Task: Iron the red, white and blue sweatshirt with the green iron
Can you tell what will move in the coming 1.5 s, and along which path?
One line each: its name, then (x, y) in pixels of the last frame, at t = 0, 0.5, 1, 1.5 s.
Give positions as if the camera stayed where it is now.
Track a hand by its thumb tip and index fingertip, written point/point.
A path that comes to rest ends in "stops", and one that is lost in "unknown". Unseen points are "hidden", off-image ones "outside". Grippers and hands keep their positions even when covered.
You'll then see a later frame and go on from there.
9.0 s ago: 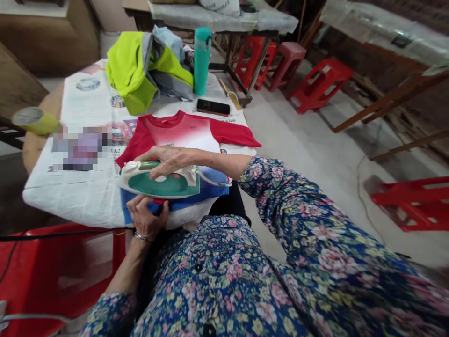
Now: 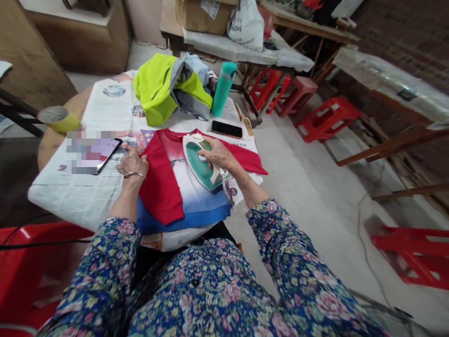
green and white iron: (216, 176) (223, 186) (214, 199) (229, 180)
left hand: (144, 156)/(138, 154) (140, 164)/(134, 161) (183, 192)/(183, 179) (190, 204)/(193, 189)

